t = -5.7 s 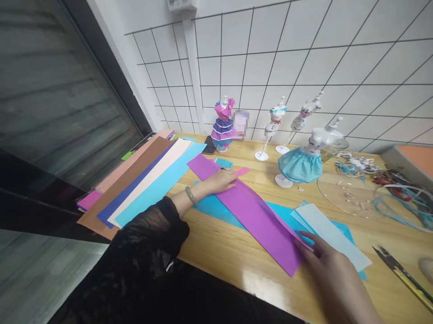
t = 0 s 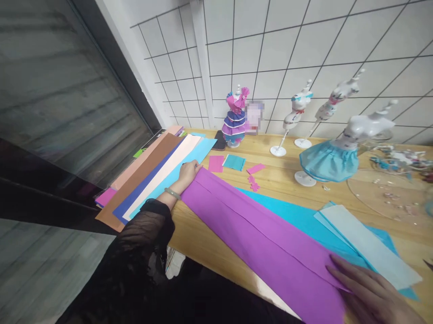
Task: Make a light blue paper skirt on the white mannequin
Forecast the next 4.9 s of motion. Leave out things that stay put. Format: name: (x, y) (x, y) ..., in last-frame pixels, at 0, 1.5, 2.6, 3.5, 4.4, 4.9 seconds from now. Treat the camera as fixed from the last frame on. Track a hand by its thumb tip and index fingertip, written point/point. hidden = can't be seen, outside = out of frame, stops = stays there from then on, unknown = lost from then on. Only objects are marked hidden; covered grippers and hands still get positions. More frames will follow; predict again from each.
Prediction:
purple paper sheet: (260, 238) (252, 236) (257, 238) (259, 237) (251, 235) (252, 231)
left hand: (202, 166)/(199, 167) (201, 165)/(197, 166) (201, 165)/(197, 167) (202, 166)/(198, 165) (250, 231)/(257, 209) (241, 220)/(247, 200)

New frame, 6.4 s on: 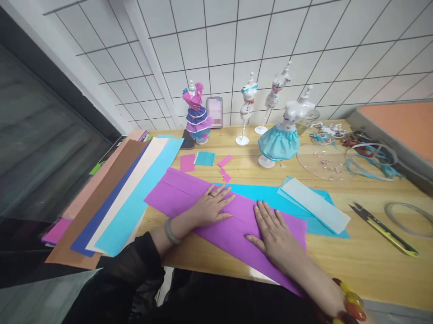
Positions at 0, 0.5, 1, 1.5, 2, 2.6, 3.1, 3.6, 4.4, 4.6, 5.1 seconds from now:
purple paper sheet: (227, 225) (225, 222) (222, 220) (225, 223) (229, 225) (232, 221) (228, 223) (228, 224) (225, 224) (226, 224) (237, 222)
left hand: (232, 219)/(235, 197) (230, 218)/(235, 198) (229, 217)/(235, 198) (231, 218)/(236, 198) (232, 219)/(237, 199) (196, 185)/(192, 172) (190, 181)/(186, 169) (190, 181)/(186, 169) unknown
right hand: (245, 236)/(253, 206) (266, 243)/(282, 212) (251, 242)/(259, 213) (262, 240)/(263, 212) (244, 234)/(246, 204) (255, 237)/(256, 206) (223, 232)/(226, 202) (227, 230)/(231, 200) (276, 244)/(280, 212) (279, 244)/(282, 212) (280, 224)/(280, 212)

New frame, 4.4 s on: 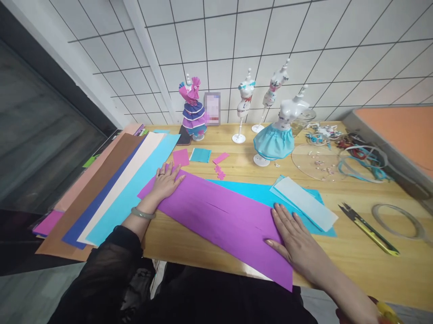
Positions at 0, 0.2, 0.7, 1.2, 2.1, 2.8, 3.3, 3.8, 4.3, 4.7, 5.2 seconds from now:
purple paper sheet: (218, 221) (219, 221) (229, 219) (224, 216) (224, 207) (222, 201) stops
black and yellow snips: (369, 229) (369, 229) (369, 229) (369, 229) (369, 229) (360, 216) (371, 220) (325, 227) (308, 228) (304, 224) (302, 222)
right hand: (266, 241)/(271, 210) (269, 241)/(274, 211) (271, 222)/(272, 210) (273, 222)/(273, 228) (269, 213)/(267, 210) (340, 218)/(338, 216) (377, 232)/(373, 223) (324, 235)/(318, 225) (309, 244)/(305, 228) (303, 237)/(300, 223) (296, 230)/(295, 221)

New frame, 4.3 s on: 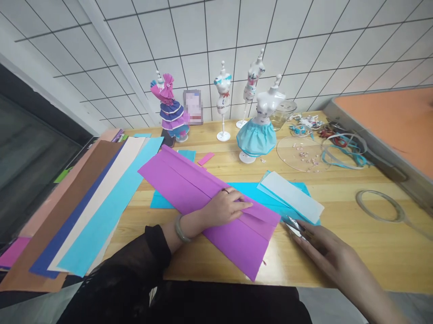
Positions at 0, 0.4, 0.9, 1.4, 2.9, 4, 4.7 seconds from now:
black and yellow snips: (295, 228) (291, 223) (287, 221) (284, 219) (279, 220) (283, 222) (277, 217)
right hand: (299, 241)/(294, 223) (292, 234)/(290, 219) (285, 227)/(284, 217) (286, 228)/(284, 214) (287, 229)/(283, 215) (294, 233)/(294, 220) (281, 223)/(280, 214)

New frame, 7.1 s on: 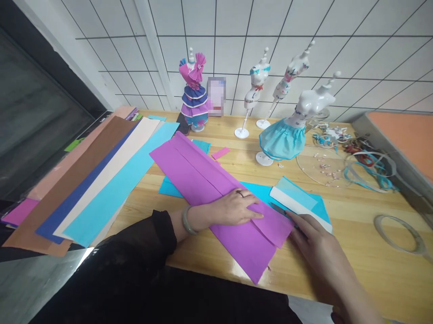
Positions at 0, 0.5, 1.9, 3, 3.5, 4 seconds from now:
black and yellow snips: (287, 215) (284, 214) (273, 205) (269, 203) (267, 200) hidden
right hand: (290, 227)/(284, 212) (290, 227)/(283, 214) (282, 220)/(270, 204) (282, 222)/(269, 203) (280, 220)/(266, 201) unknown

